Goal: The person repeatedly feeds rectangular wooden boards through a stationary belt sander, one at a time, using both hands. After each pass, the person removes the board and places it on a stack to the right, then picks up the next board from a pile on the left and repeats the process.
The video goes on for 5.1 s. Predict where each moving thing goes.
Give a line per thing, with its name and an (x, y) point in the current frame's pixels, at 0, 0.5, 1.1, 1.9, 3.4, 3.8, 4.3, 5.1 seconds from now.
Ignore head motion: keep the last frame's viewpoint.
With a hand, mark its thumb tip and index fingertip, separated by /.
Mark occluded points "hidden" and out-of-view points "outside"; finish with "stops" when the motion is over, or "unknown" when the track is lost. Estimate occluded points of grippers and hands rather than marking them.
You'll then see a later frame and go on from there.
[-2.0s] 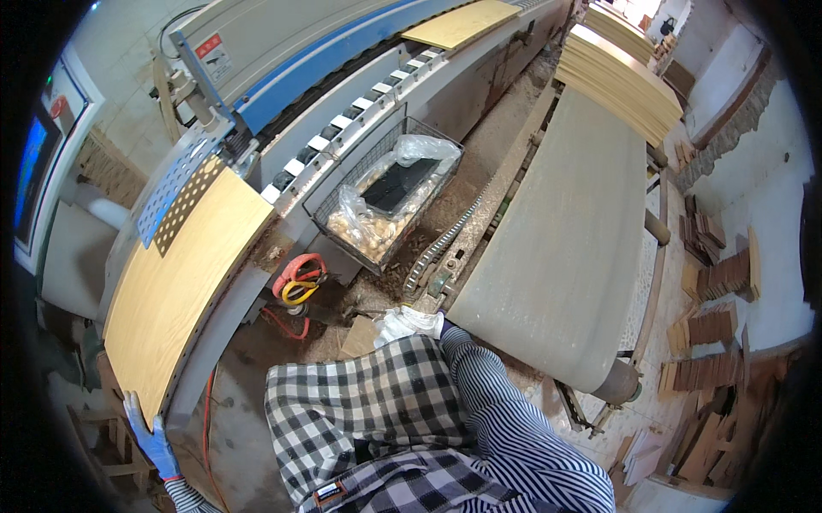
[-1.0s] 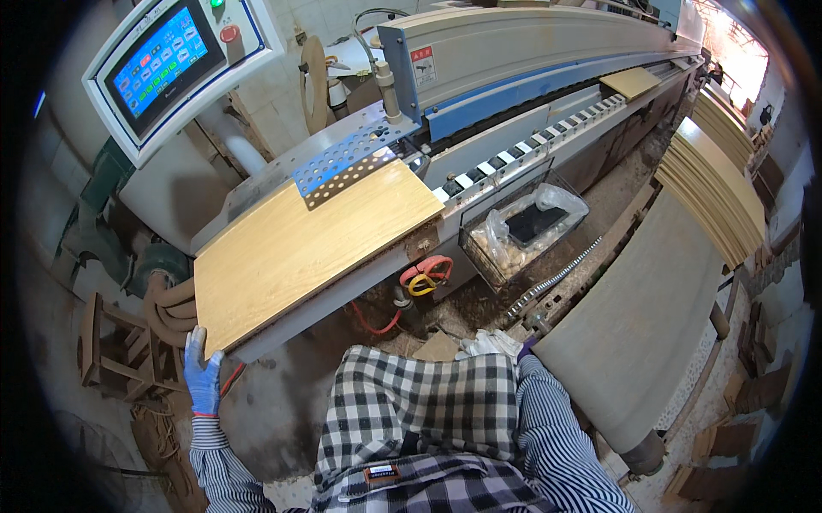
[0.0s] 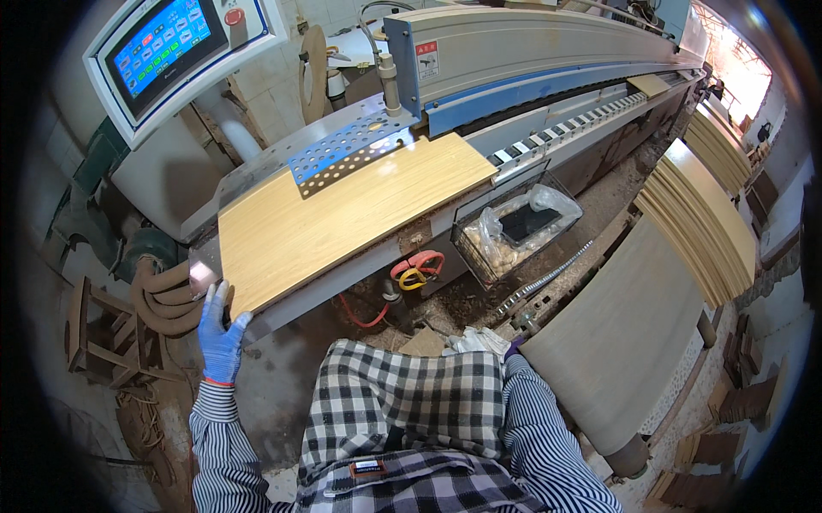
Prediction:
light wooden board: (347, 215) (705, 92) stops
light wooden board: (713, 205) (713, 205) (713, 205) (713, 205) (713, 205) (713, 205) (671, 342) (627, 323)
left hand: (245, 315)/(223, 284) (275, 302)/(246, 275) (268, 297)/(241, 273) (267, 298)/(241, 274) (272, 295)/(245, 271) (286, 292)/(259, 270) (286, 292)/(259, 271) (290, 299)/(263, 269)

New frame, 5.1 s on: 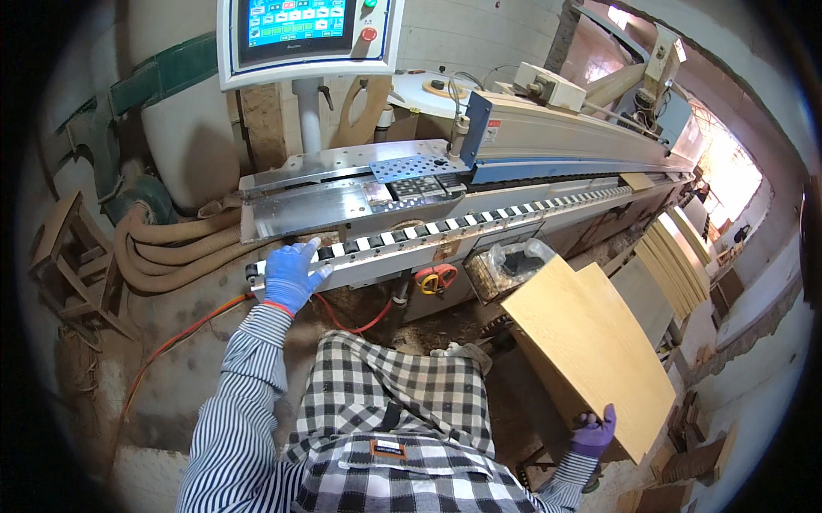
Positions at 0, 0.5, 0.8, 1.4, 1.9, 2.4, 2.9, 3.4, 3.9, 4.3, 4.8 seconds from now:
light wooden board: (584, 353) (396, 277) (343, 236) (361, 216) (430, 216) (636, 185) stops
light wooden board: (629, 331) (629, 331) (629, 331) (629, 331) (629, 331) (632, 347) (615, 340) (566, 340) (492, 297) (358, 260) (340, 221)
left hand: (332, 271)/(314, 239) (310, 344)/(280, 300) (261, 307)/(237, 278) (249, 287)/(234, 263) (299, 273)/(282, 240) (307, 263)/(298, 239) (303, 267)/(294, 245) (305, 269)/(298, 248) (345, 336)/(325, 286) (268, 329)/(244, 299) (259, 285)/(235, 261)
right hand: (613, 406)/(604, 407) (452, 314)/(442, 311) (411, 262)/(391, 261) (482, 370)/(468, 363) (471, 367)/(457, 363) (547, 299)/(550, 291) (592, 364)/(574, 363) (608, 386)/(597, 385) (544, 356)/(534, 354) (405, 280)/(395, 284) (444, 364)/(447, 350)

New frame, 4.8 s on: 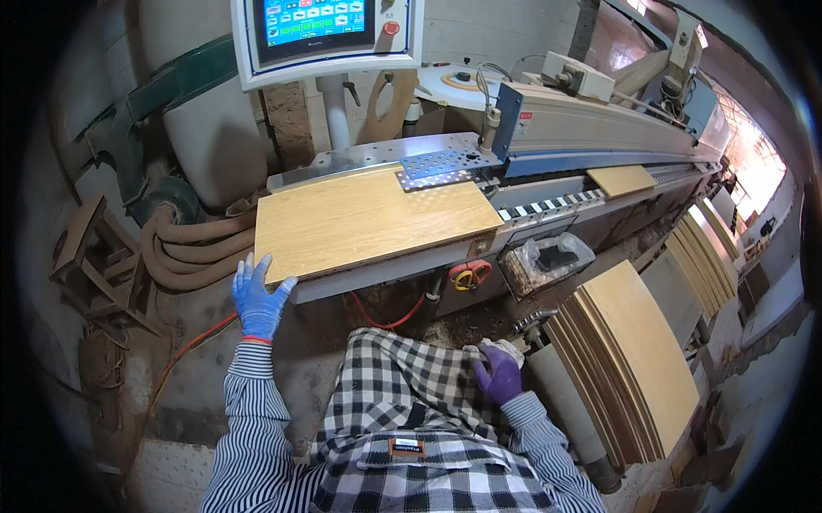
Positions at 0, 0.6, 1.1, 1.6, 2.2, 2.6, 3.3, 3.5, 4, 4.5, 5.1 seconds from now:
light wooden board: (372, 219) (406, 224) (410, 224) (425, 224) (492, 218) (649, 179) stops
light wooden board: (645, 346) (645, 346) (645, 346) (645, 346) (656, 345) (650, 348) (619, 361) (612, 360) (449, 278) (366, 226) (377, 224)
left hand: (290, 283)/(265, 259) (261, 284)/(253, 265) (262, 285)/(250, 264) (276, 283)/(262, 259) (344, 263)/(326, 233) (340, 263)/(325, 239) (343, 263)/(327, 239) (342, 269)/(327, 234) (358, 346)/(334, 297) (301, 286)/(278, 259) (279, 283)/(260, 260)
right hand: (476, 361)/(479, 347) (480, 382)/(484, 373) (480, 382)/(483, 373) (494, 372)/(495, 363) (582, 298)/(582, 283) (573, 356)/(578, 343) (643, 414)/(625, 414) (633, 413)/(622, 411) (486, 338)/(487, 318) (461, 279)/(447, 274) (482, 381)/(479, 375)

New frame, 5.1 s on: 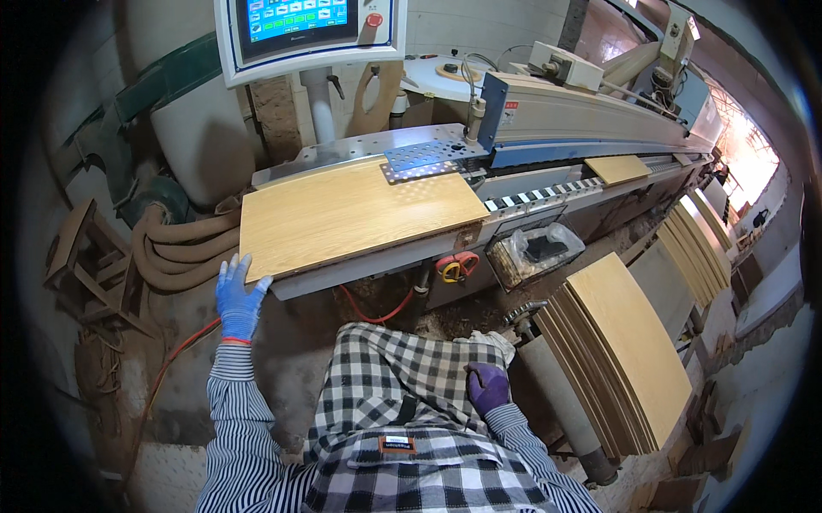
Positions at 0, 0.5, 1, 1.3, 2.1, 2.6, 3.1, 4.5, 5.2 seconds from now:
light wooden board: (360, 218) (369, 216) (368, 215) (376, 213) (438, 201) (650, 170) stops
light wooden board: (633, 339) (633, 339) (633, 339) (633, 339) (634, 330) (599, 342) (565, 325) (362, 215) (367, 218)
left hand: (266, 281)/(247, 258) (256, 283)/(244, 258) (256, 283)/(242, 258) (273, 279)/(255, 252) (348, 259)/(332, 226) (344, 259)/(333, 230) (354, 287)/(334, 248) (273, 280)/(252, 257) (259, 281)/(248, 257)
right hand: (473, 373)/(470, 368) (473, 373)/(471, 369) (472, 373)/(470, 367) (534, 319)/(535, 303) (548, 350)/(554, 341) (600, 371)/(578, 370) (599, 389)/(592, 387) (476, 371)/(474, 363) (474, 372)/(473, 363)

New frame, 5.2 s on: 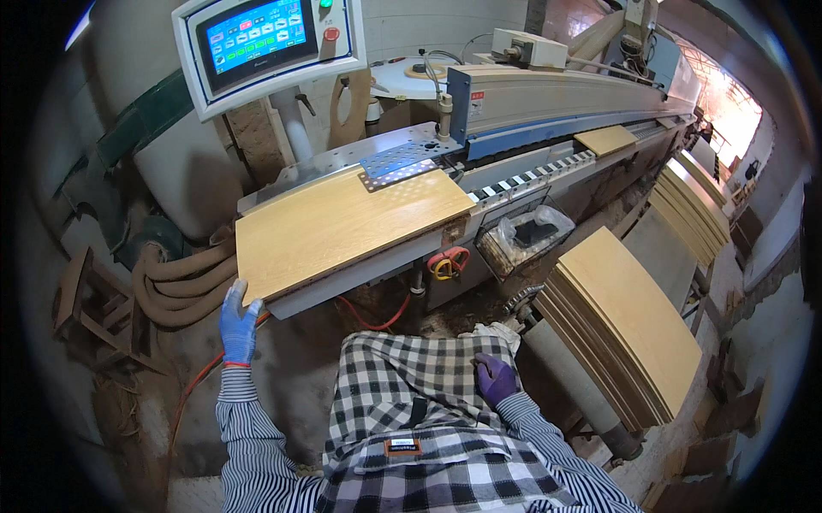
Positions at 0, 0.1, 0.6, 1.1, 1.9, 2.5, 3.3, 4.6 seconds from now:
light wooden board: (349, 228) (349, 227) (359, 224) (359, 225) (599, 130) stops
light wooden board: (635, 310) (635, 310) (635, 310) (639, 314) (626, 324) (601, 333) (381, 284) (346, 224)
left hand: (256, 304)/(243, 282) (255, 304)/(241, 283) (263, 300)/(248, 278) (271, 297)/(253, 272) (293, 232)/(337, 221) (153, 479)/outside (146, 447)/(230, 486) (263, 304)/(249, 285)
right hand: (481, 366)/(478, 357) (479, 365)/(477, 357) (488, 358)/(485, 352) (562, 273)/(564, 252) (585, 331)/(574, 332) (631, 371)/(614, 373) (458, 311)/(450, 307) (473, 369)/(471, 362)

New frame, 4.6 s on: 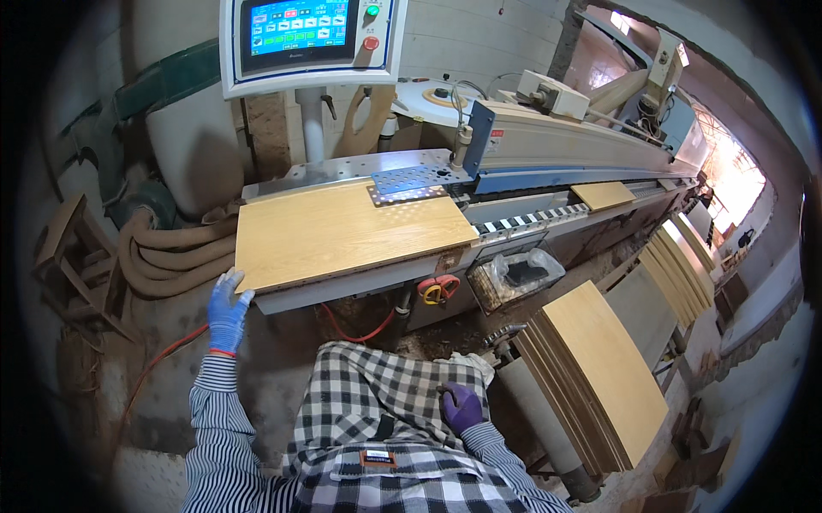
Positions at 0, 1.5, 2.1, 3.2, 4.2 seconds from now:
light wooden board: (351, 233) (366, 230) (430, 221) stops
light wooden board: (609, 363) (611, 363) (602, 362) (495, 334) (337, 236)
left hand: (249, 295)/(239, 274) (273, 288)/(258, 264) (329, 276)/(311, 250) (350, 355)/(329, 297) (272, 290)/(248, 260)
right hand: (445, 394)/(444, 387) (540, 317)/(540, 300) (567, 387)/(556, 389) (550, 394)/(538, 392) (447, 389)/(446, 383)

